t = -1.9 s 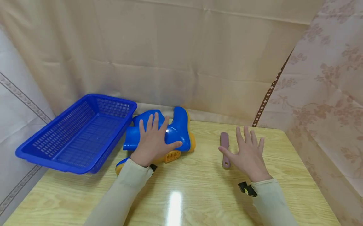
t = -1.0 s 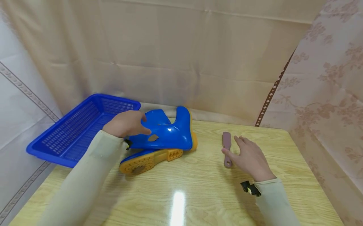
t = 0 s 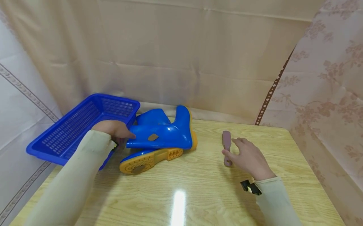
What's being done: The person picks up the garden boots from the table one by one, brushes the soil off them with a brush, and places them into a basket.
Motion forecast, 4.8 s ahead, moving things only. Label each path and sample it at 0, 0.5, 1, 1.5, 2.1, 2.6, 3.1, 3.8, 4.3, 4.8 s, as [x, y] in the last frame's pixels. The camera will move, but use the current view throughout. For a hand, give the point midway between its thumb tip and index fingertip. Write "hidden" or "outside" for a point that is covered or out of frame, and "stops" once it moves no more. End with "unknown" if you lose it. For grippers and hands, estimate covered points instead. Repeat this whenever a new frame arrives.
blue rubber boot with yellow sole: [168, 133] [168, 133] [169, 132] [171, 130] [175, 129] [175, 127] [178, 125] [192, 122] [196, 119] [203, 107]
small brown clump of soil: [153, 137] [153, 137] [154, 134] [156, 130] [164, 125] [165, 124] [172, 124] [188, 122] [192, 116] [201, 100]
left hand: [129, 142] [133, 142] [140, 126] [147, 117] [149, 114] [144, 110] [159, 117] [179, 120] [185, 111] [188, 97]

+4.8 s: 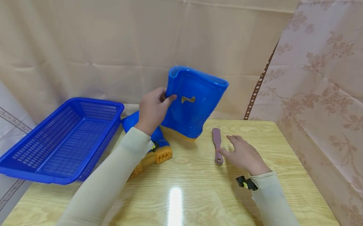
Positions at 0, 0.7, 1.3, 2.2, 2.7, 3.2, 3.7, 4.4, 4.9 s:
blue rubber boot with yellow sole: [189, 107] [178, 121] [175, 116] [170, 115] [170, 114] [172, 116] stops
mauve cleaning brush: [217, 146] [217, 146] [217, 146] [217, 146] [217, 146] [217, 144] [217, 144] [226, 117] [224, 114]
small brown clump of soil: [188, 99] [186, 109] [182, 100] [181, 106] [180, 105] [182, 109] stops
left hand: [174, 96] [175, 114] [167, 109] [162, 114] [162, 112] [164, 114] stops
right hand: [222, 142] [222, 142] [221, 143] [221, 145] [219, 152] [217, 154] [219, 154] [223, 127] [220, 119]

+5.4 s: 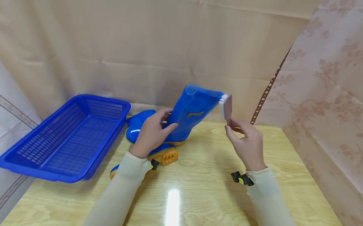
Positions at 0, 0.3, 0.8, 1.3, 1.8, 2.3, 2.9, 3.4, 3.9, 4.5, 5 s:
mauve cleaning brush: [228, 117] [223, 117] [213, 120] [210, 122] stops
right hand: [227, 124] [225, 125] [222, 127] [217, 127] stops

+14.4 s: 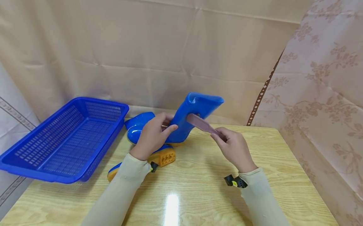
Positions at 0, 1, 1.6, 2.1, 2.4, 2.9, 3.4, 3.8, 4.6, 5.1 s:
mauve cleaning brush: [206, 127] [213, 133] [218, 131] [211, 129] [204, 129] [208, 131] [204, 131] [209, 130] [220, 120] [220, 119]
small brown clump of soil: hidden [200, 120] [194, 138] stops
right hand: [212, 134] [219, 141] [226, 141] [220, 140] [212, 139] [214, 139] [212, 139] [217, 138] [224, 133] [222, 133]

